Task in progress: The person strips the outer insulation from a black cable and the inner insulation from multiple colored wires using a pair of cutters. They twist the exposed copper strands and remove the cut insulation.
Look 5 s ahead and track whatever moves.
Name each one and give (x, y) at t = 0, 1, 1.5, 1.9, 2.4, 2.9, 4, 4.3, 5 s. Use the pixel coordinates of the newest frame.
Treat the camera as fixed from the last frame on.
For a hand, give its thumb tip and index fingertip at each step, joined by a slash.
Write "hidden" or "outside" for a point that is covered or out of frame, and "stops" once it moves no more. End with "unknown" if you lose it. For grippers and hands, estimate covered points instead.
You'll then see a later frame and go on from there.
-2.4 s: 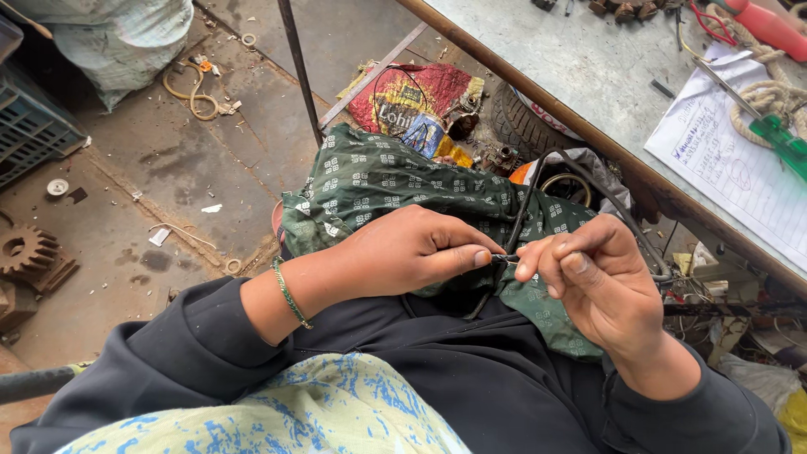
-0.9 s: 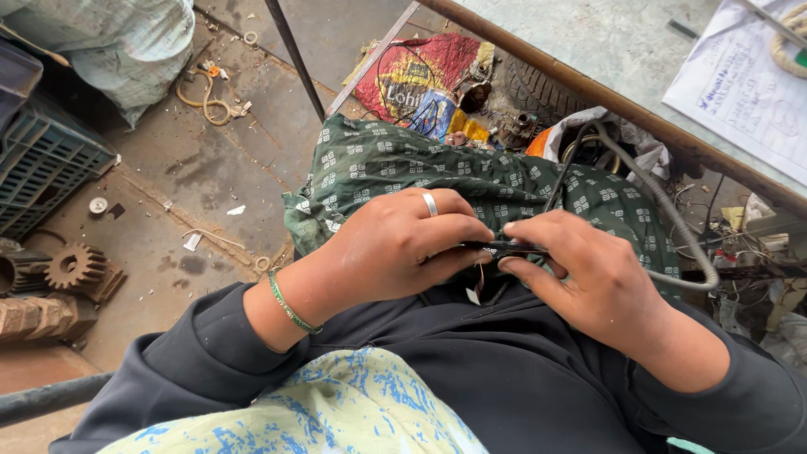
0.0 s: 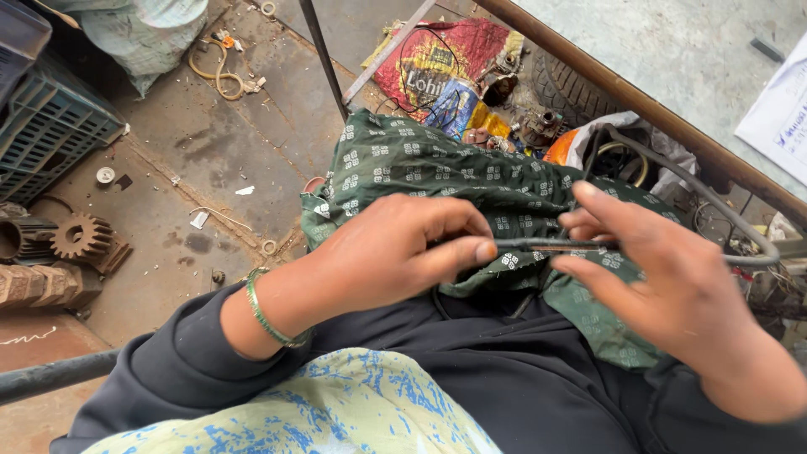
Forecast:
dark grey cable with taped joints: (605, 246) (513, 402) (535, 335) (475, 119) (477, 150) (471, 154) (475, 158) (479, 161) (495, 162)
left hand: (491, 259)/(486, 248) (445, 401)/(452, 380) (505, 370)/(515, 331) (377, 242)/(395, 237) (392, 268)/(416, 278) (394, 274)/(409, 298) (422, 290)/(433, 312) (433, 300)/(438, 317) (439, 303)/(454, 321)
right hand: (569, 270)/(586, 192) (544, 426)/(528, 398) (550, 346)/(564, 335) (520, 285)/(519, 262) (429, 271)/(414, 267) (425, 279)/(418, 279) (436, 287)/(434, 289) (434, 294)/(430, 290) (448, 290)/(437, 282)

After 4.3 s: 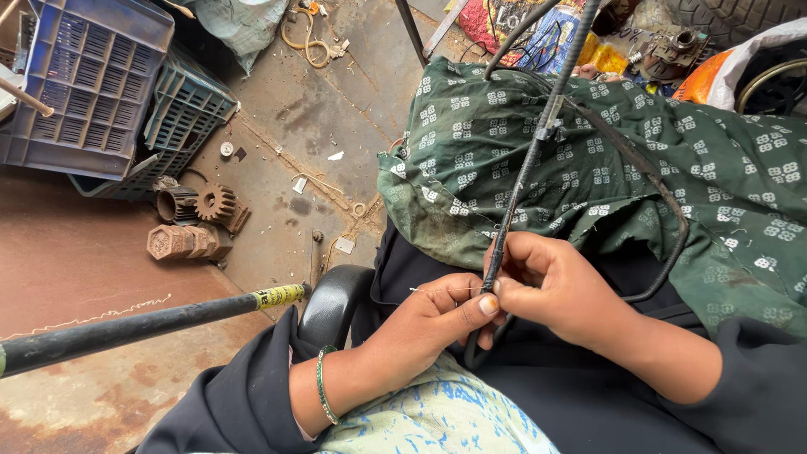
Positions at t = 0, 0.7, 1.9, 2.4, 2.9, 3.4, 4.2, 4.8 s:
dark grey cable with taped joints: (549, 119) (569, 120) (577, 118) (549, 125) (541, 126) (529, 130) (573, 166) (539, 133)
left hand: (489, 299)/(498, 315) (493, 309)/(514, 325) (495, 321)/(516, 315) (488, 331)/(517, 303) (454, 309)/(497, 268) (480, 332)/(484, 324) (491, 365)/(497, 354) (466, 324)/(481, 327)
right hand: (495, 286)/(491, 280) (510, 283)/(498, 272) (524, 289)/(526, 279) (511, 314)/(497, 285) (520, 301)/(527, 295) (517, 311)/(513, 296) (643, 258)/(621, 252) (519, 296)/(503, 267)

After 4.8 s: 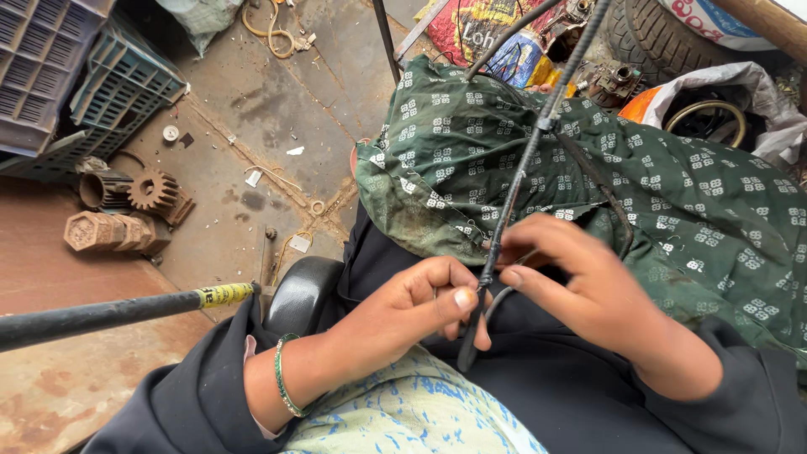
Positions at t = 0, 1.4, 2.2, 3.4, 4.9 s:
dark grey cable with taped joints: (546, 120) (505, 104) (508, 114) (452, 101) (425, 153)
left hand: (470, 296)/(479, 303) (445, 251)/(457, 256) (465, 268)/(448, 260) (450, 244)/(442, 221) (453, 246)/(439, 240)
right hand: (514, 277)/(498, 249) (472, 343)/(442, 324) (448, 337)/(457, 322) (448, 317)/(471, 318) (460, 310)/(459, 308)

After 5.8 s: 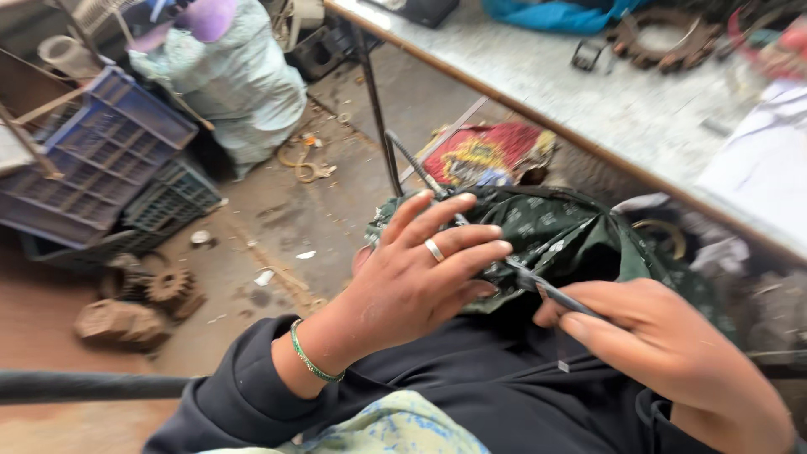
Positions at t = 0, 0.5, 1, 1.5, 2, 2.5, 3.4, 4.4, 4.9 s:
dark grey cable with taped joints: (523, 274) (473, 238) (504, 231) (482, 251) (468, 240) (517, 292) (522, 281) (540, 271) (542, 269)
left hand: (486, 288)/(505, 248) (506, 369)/(531, 338) (504, 363)/(473, 347) (464, 380)/(453, 358) (455, 371)/(435, 361) (418, 323)/(403, 320) (425, 317)/(422, 309) (437, 290)/(443, 264) (431, 280)/(448, 271)
right hand: (577, 326)/(557, 324) (598, 437)/(589, 427) (488, 426)/(474, 400) (507, 347)/(488, 331) (467, 297)/(467, 301) (465, 306)/(476, 313) (470, 292)/(479, 300) (484, 277)/(489, 285) (483, 271)/(488, 283)

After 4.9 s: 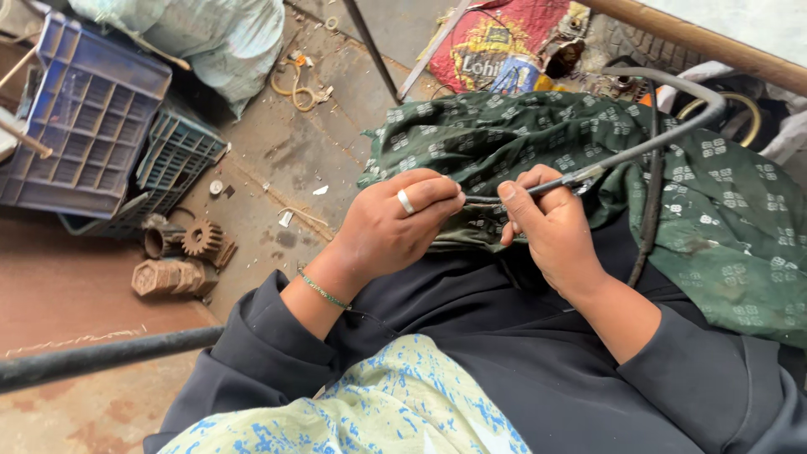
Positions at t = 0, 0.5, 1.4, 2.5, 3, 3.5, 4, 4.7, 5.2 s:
dark grey cable with taped joints: (584, 174) (602, 175) (600, 181) (574, 141) (565, 168) (554, 177) (557, 175) (532, 158) (596, 226)
left hand: (443, 212)/(461, 199) (458, 178)/(465, 175) (464, 204)/(458, 205) (446, 186)/(466, 203) (428, 186)/(477, 229) (473, 249)/(469, 210) (470, 220)/(482, 221) (456, 257)/(481, 223) (466, 279)/(468, 267)
right hand: (508, 187)/(516, 200) (521, 181)/(526, 201) (523, 199)/(528, 213) (468, 241)/(454, 188) (482, 242)/(462, 210) (476, 251)/(470, 244) (493, 246)/(477, 240) (467, 232)/(450, 229) (500, 239)/(501, 230)

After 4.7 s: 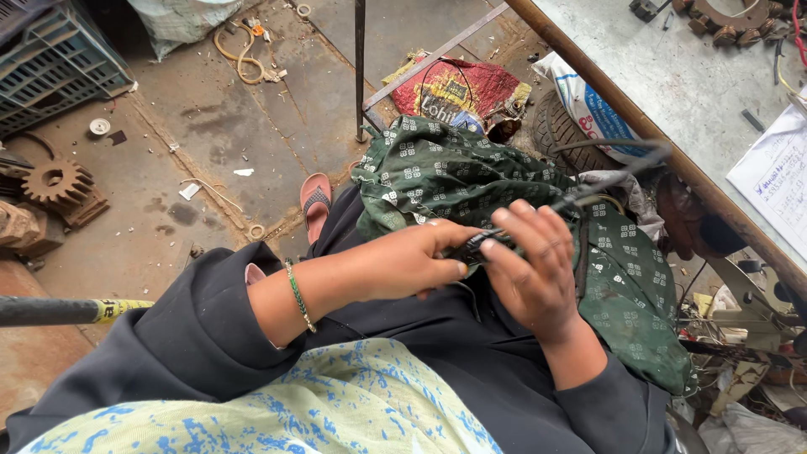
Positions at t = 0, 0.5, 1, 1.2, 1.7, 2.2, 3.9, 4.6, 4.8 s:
dark grey cable with taped joints: (570, 202) (619, 270) (650, 283) (600, 219) (642, 252) (656, 267) (535, 149) (606, 226) (603, 220)
left hand: (468, 272)/(491, 247) (485, 293)/(477, 284) (487, 308)/(539, 258) (468, 273)/(496, 211) (497, 304)/(527, 219) (531, 319)/(524, 230) (425, 163)/(436, 149) (481, 278)/(490, 258) (485, 285)/(486, 274)
right hand: (487, 250)/(487, 242) (522, 264)/(528, 255) (548, 265)/(547, 212) (637, 271)/(626, 235) (532, 246)/(527, 218) (538, 280)/(535, 246) (517, 254)/(503, 239) unknown

